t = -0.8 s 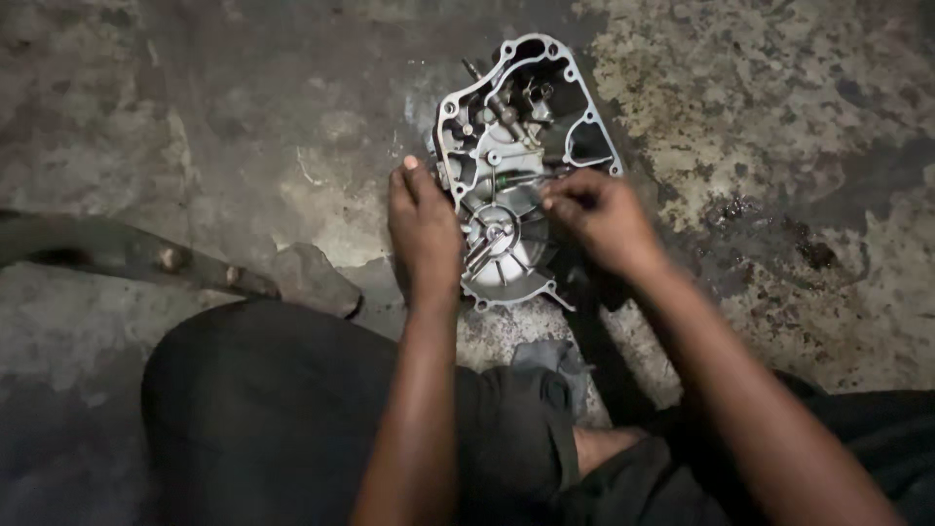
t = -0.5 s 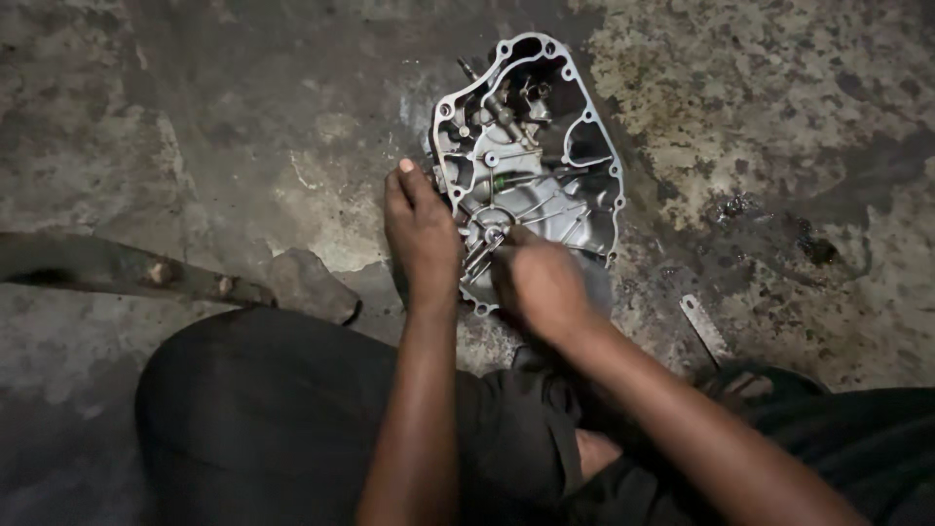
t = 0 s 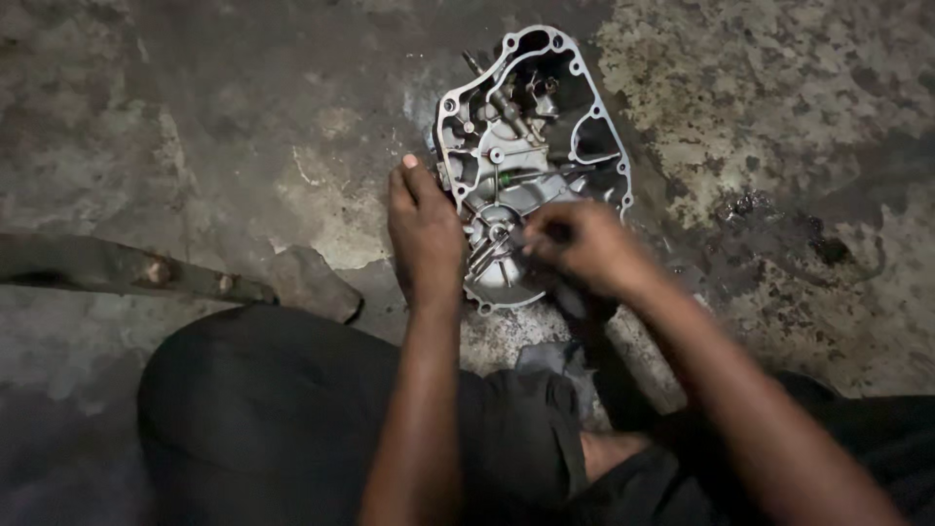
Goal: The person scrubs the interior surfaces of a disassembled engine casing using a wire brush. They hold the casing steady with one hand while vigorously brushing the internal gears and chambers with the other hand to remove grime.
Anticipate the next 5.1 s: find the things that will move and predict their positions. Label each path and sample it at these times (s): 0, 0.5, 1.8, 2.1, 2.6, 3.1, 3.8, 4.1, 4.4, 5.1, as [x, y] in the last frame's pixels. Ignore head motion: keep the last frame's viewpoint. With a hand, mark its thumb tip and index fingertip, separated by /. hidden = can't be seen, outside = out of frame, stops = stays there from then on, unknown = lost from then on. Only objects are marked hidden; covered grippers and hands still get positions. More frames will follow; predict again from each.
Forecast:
dark grey scrubbing cloth: [573, 289] [553, 296] [536, 295] [586, 271] [565, 310] [567, 310] [540, 299] [530, 315] [561, 292] [572, 291]
right hand: [529, 248]/[524, 240] [559, 290]/[530, 287] [542, 311]/[508, 292] [562, 243]/[523, 226] [554, 291]/[534, 282] [558, 293]/[515, 284] [549, 302]/[515, 276] [530, 296]/[517, 278] [544, 279]/[535, 268] [546, 278]/[526, 270]

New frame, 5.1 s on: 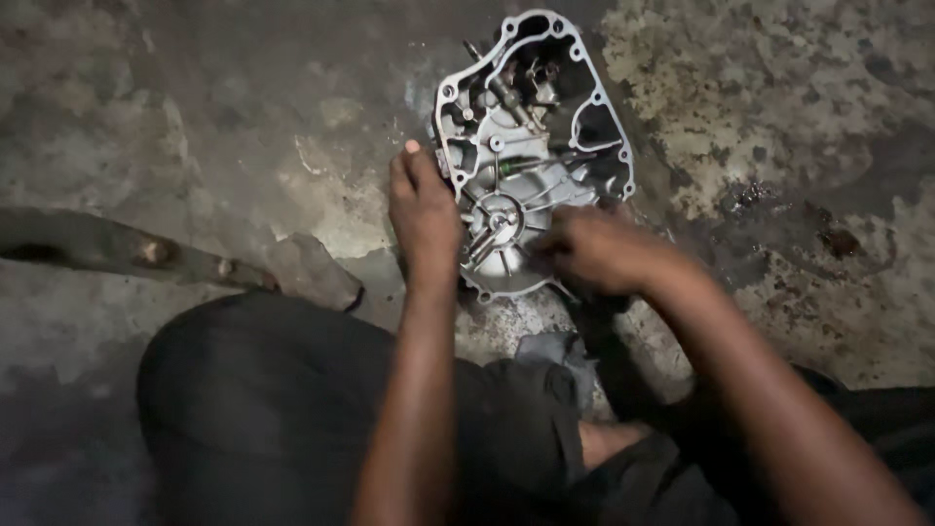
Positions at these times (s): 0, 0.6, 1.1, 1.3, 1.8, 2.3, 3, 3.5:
dark grey scrubbing cloth: [577, 281] [582, 300] [579, 295] [585, 292] [570, 288] [593, 293] [611, 295] [547, 281]
right hand: [551, 267]/[530, 259] [554, 267]/[537, 250] [547, 259]/[536, 252] [555, 257]/[542, 247] [552, 269]/[530, 241] [570, 258]/[549, 246] [555, 254]/[539, 255] [558, 260]/[548, 251]

